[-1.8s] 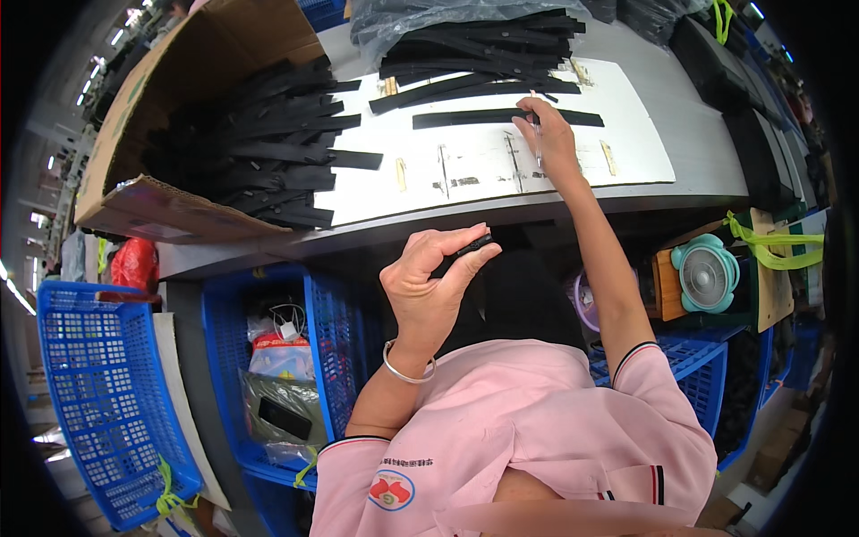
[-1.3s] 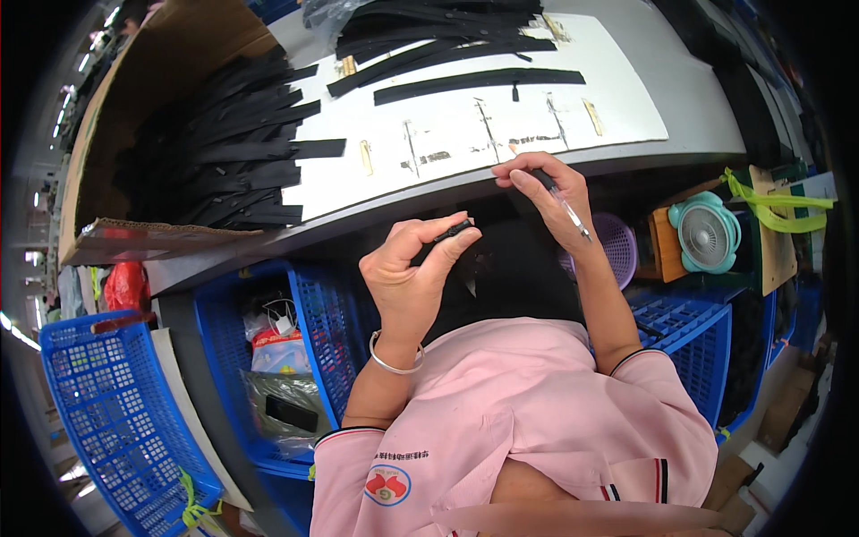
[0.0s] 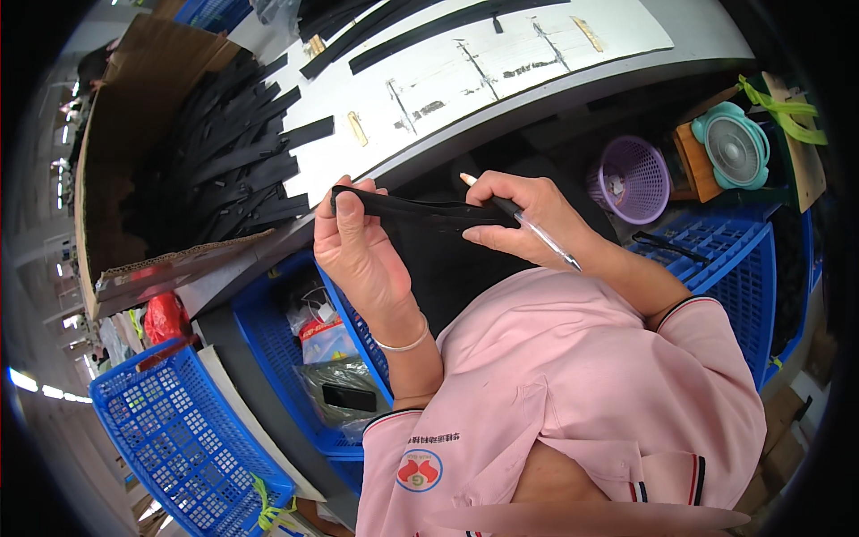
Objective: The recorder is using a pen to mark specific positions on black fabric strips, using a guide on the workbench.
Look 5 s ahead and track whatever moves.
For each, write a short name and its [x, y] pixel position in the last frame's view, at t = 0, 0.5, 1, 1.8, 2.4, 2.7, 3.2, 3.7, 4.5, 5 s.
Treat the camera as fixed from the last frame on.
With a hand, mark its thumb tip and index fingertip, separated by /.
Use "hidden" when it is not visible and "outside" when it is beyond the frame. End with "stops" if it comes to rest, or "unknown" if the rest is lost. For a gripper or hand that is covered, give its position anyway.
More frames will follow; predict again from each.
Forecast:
clear marking pen with black grip: [523, 222] [532, 252] [510, 290] [548, 187] [527, 181] [548, 161] [545, 20] [482, 14] [539, 119] [597, 99]
black zipper strip: [423, 212] [413, 224] [407, 242] [447, 189] [463, 169] [469, 147] [454, 18] [420, 5] stops
black zipper strip: [255, 152] [255, 152] [255, 152] [255, 152] [255, 152] [255, 152] [255, 152] [246, 153] [419, 84] [466, 60]
right hand: [473, 239]/[480, 211] [466, 246]/[472, 229] [477, 256]/[480, 250] [486, 212]/[505, 228] [488, 197]/[490, 219] [496, 176]/[494, 200] [521, 4]/outside [462, 12]/outside [520, 107]/[520, 70] [574, 77]/[579, 48]

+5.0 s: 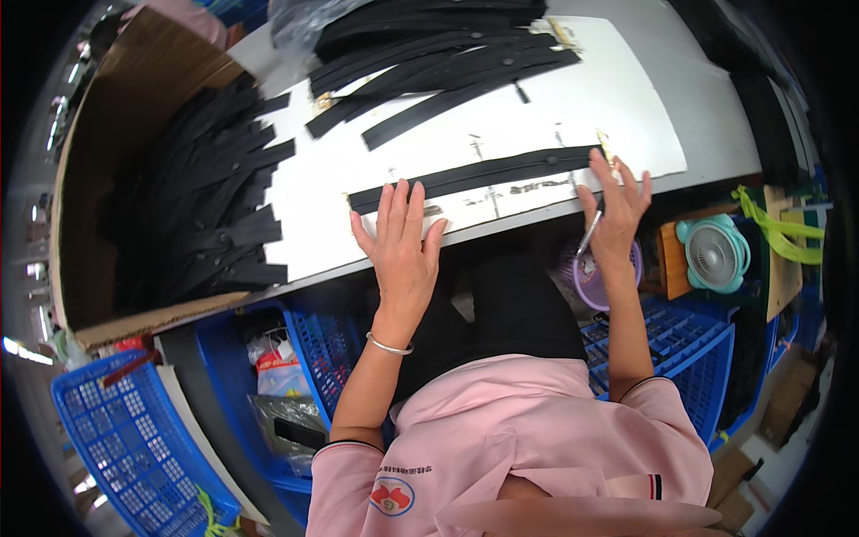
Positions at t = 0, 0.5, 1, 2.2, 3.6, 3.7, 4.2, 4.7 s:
clear marking pen with black grip: [595, 217] [608, 205] [456, 162] [445, 177] [529, 154] [530, 153] [532, 162] [576, 220]
black zipper strip: [479, 175] [463, 185] [461, 186] [468, 184] [475, 181] [476, 180] [482, 180] [491, 175]
left hand: [435, 223]/[422, 187] [435, 239]/[393, 201] [440, 239]/[397, 200] [439, 239]/[397, 200] [476, 190]/[473, 183] [476, 190]/[473, 185] [475, 192]/[471, 185] [469, 192]/[467, 183]
right hand: [579, 188]/[593, 162] [591, 172]/[600, 141] [414, 180]/[411, 180] [413, 198]/[416, 198] [490, 158]/[496, 164] [491, 162]/[497, 171] [498, 172]/[502, 179] [567, 185]/[573, 158]

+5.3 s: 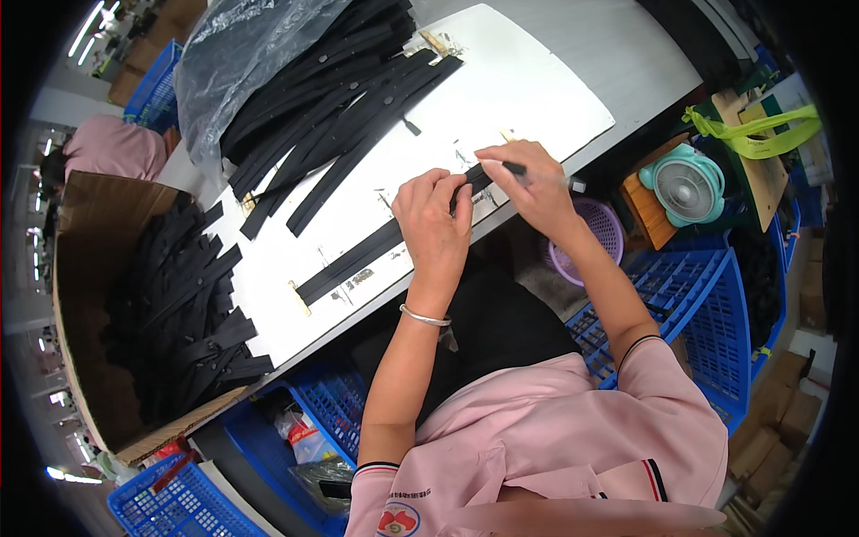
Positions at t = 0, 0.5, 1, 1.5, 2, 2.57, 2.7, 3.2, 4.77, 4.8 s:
clear marking pen with black grip: [530, 173] [504, 147] [511, 147] [540, 143] [542, 134] [533, 134] [533, 134] [527, 132] [240, 309] [239, 308]
black zipper strip: [409, 223] [403, 226] [401, 225] [372, 187] [341, 151] [335, 156] stops
bunch of black zipper strips: hidden hidden hidden [175, 329] [175, 329] [190, 326] [196, 329] [214, 338] [215, 328] [213, 330]
left hand: [466, 189]/[462, 181] [466, 192]/[460, 180] [466, 190]/[461, 180] [400, 176]/[416, 136] [365, 168]/[354, 143] [200, 266]/[186, 274] [209, 273]/[198, 282] [230, 288]/[209, 287] [272, 329]/[243, 346] [274, 329]/[243, 345]
right hand: [486, 168]/[485, 155] [472, 156]/[477, 159] [477, 163]/[485, 172] [503, 152]/[503, 163] [506, 139]/[503, 147] [499, 140]/[497, 147] [499, 140]/[496, 147] [495, 139]/[492, 145] [249, 339]/[214, 309] [248, 334]/[214, 304]

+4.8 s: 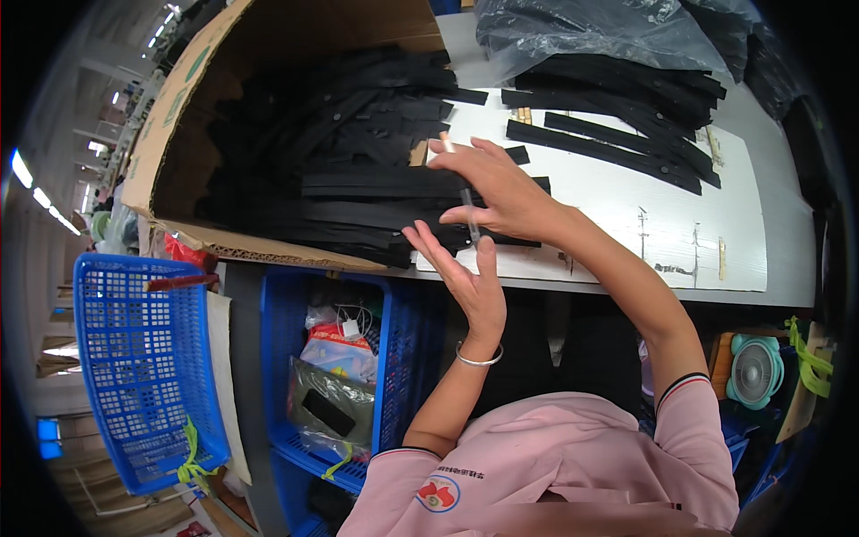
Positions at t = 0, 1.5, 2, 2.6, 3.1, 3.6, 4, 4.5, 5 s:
clear marking pen with black grip: [464, 192] [702, 335] [664, 311] [702, 303] [720, 290] [659, 234] [631, 228] [619, 228] [616, 231]
black zipper strip: [423, 222] [455, 229] [600, 248] [629, 245] [631, 244] [635, 244] [630, 248] stops
left hand: [484, 238]/[417, 224] [549, 238]/[554, 221] [655, 268]/[669, 238] [574, 276]/[556, 229] [576, 273]/[554, 227] [578, 280]/[568, 235] [573, 280]/[560, 237] unknown
right hand: [449, 221]/[438, 167] [695, 324]/[676, 316] [651, 292]/[672, 274] [705, 281]/[712, 267] [719, 266]/[721, 243] [628, 225]/[622, 221] [592, 222]/[592, 224] [583, 224]/[586, 224] [582, 227]/[585, 232]

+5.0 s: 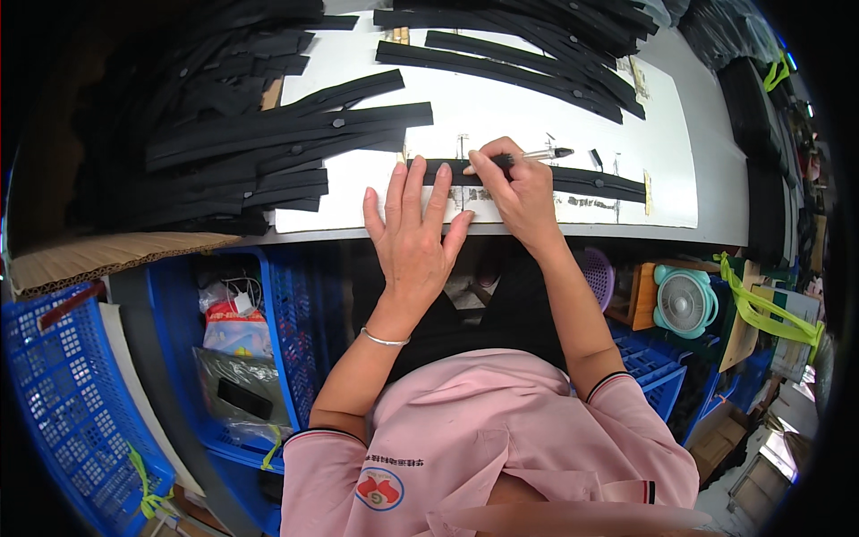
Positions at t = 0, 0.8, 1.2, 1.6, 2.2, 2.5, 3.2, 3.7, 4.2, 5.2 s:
clear marking pen with black grip: [518, 160] [603, 169] [587, 169] [581, 173] [577, 173] [655, 183] [633, 176] [629, 177] [668, 199] [664, 192]
black zipper strip: [533, 177] [534, 177] [538, 178] [538, 179] [535, 176] [527, 176] [530, 179] [526, 176] [534, 147] [540, 108]
black zipper strip: hidden hidden hidden hidden hidden hidden hidden hidden [282, 138] [393, 156]
left hand: [467, 216]/[447, 171] [456, 215]/[443, 172] [458, 214]/[442, 170] [537, 186]/[538, 177] [533, 186]/[536, 178] [529, 186]/[531, 178] [597, 192]/[599, 183] [595, 189]/[597, 180] [582, 194]/[583, 156] [502, 153]/[499, 144]
right hand: [475, 157]/[479, 163] [569, 158]/[563, 168] [557, 157]/[558, 168] [555, 159]/[554, 167] [553, 171]/[554, 183] [624, 170]/[614, 174] [616, 165]/[613, 174] [613, 171]/[609, 179] [644, 180]/[635, 186] [640, 170]/[633, 165]

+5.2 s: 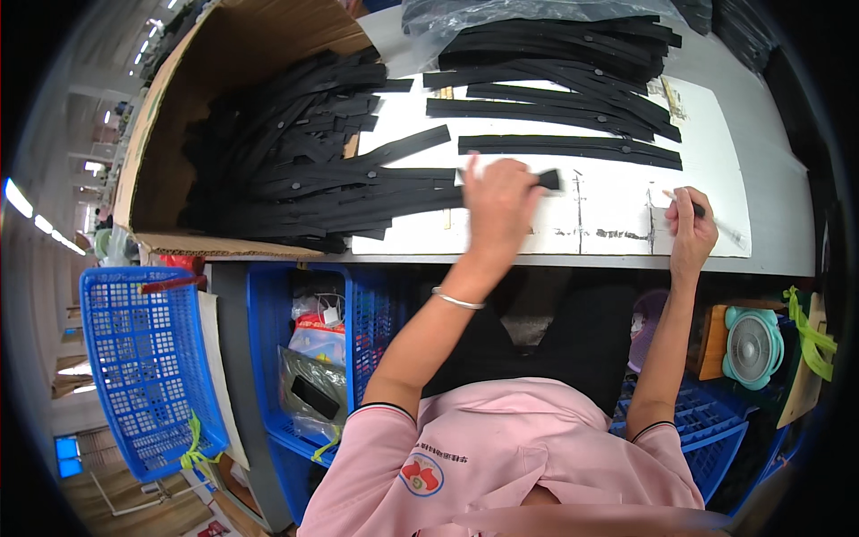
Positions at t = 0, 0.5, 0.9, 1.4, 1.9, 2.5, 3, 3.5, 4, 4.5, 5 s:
clear marking pen with black grip: [703, 215] [624, 267] [655, 280] [655, 277] [670, 281] [579, 200] [548, 199] [541, 202] [616, 207] stops
black zipper strip: [423, 200] [516, 247] [571, 253] [584, 225] [565, 213] [546, 214] [528, 215] [534, 216] [547, 213] [558, 212] [562, 211]
left hand: [536, 192]/[531, 184] [562, 234]/[570, 209] [525, 282]/[527, 252] [494, 236]/[510, 221] [514, 260]/[494, 216] [521, 258]/[500, 216] [525, 259]/[490, 211] [523, 258]/[490, 212] [520, 258]/[488, 215] [523, 254]/[491, 211] [565, 228]/[563, 219]
right hand: [677, 195]/[671, 191] [622, 240]/[624, 215] [665, 249]/[673, 229] [657, 252]/[667, 231] [672, 248]/[682, 227] [543, 192]/[535, 190] [510, 198]/[513, 196] [507, 207]/[508, 214] [574, 199]/[567, 208] [587, 196]/[590, 206] [587, 203]/[587, 215]

